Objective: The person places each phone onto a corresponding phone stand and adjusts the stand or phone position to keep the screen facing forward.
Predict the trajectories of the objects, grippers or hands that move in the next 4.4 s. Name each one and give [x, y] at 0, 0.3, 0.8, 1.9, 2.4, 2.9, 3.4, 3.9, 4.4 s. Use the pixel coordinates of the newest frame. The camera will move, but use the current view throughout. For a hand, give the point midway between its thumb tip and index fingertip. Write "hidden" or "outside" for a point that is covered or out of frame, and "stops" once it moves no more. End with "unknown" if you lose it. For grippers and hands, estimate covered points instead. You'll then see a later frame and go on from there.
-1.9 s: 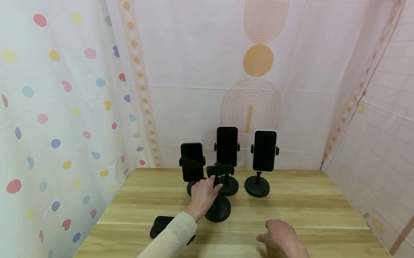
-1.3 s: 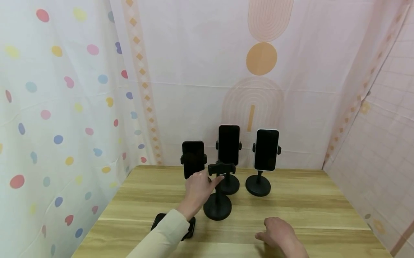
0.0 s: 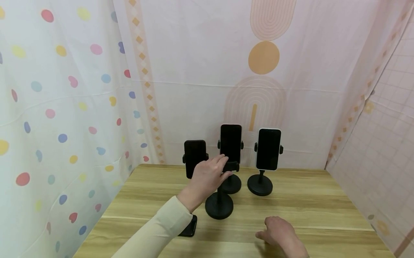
left hand: [220, 165] [220, 165] [218, 167] [217, 166] [220, 163] [216, 165] [207, 170] [199, 185] [188, 197]

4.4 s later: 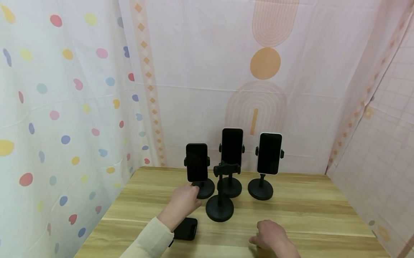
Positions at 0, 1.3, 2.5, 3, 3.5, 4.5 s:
black smartphone: [184, 229] [184, 229] [184, 229] [184, 229] [173, 224] [178, 222]
left hand: [189, 200] [170, 213] [150, 224] [147, 226] stops
right hand: [244, 235] [230, 220] [188, 226] [181, 229] [176, 232] [176, 233]

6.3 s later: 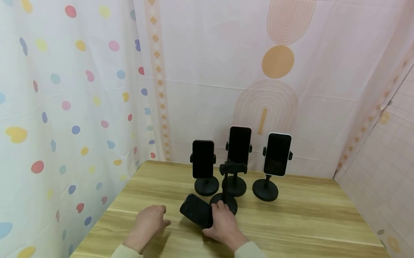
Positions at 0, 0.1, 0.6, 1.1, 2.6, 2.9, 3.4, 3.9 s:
black smartphone: [199, 212] [200, 211] [208, 207] [210, 202] [213, 183] [221, 178] [229, 171] [234, 170]
black phone stand with round base: [225, 192] [225, 192] [225, 192] [225, 192] [225, 192] [225, 192] [225, 192] [223, 204]
left hand: [159, 218] [160, 217] [166, 215] [170, 212] [192, 191] [198, 184] [208, 172] [215, 168]
right hand: [199, 216] [200, 216] [206, 212] [207, 207] [206, 192] [212, 187] [218, 181] [222, 178]

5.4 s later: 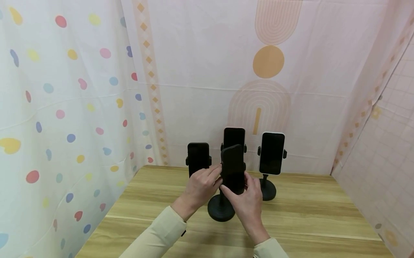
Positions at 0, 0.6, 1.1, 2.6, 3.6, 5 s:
black smartphone: [234, 169] [235, 169] [234, 169] [231, 170] [224, 171] [224, 172]
left hand: [213, 171] [212, 173] [213, 173] [213, 175] [207, 166] [205, 167]
right hand: [223, 178] [224, 178] [223, 178] [228, 164] [223, 166] [223, 167]

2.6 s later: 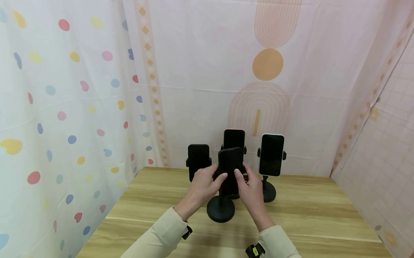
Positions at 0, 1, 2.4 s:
left hand: [213, 176] [207, 167] [205, 168]

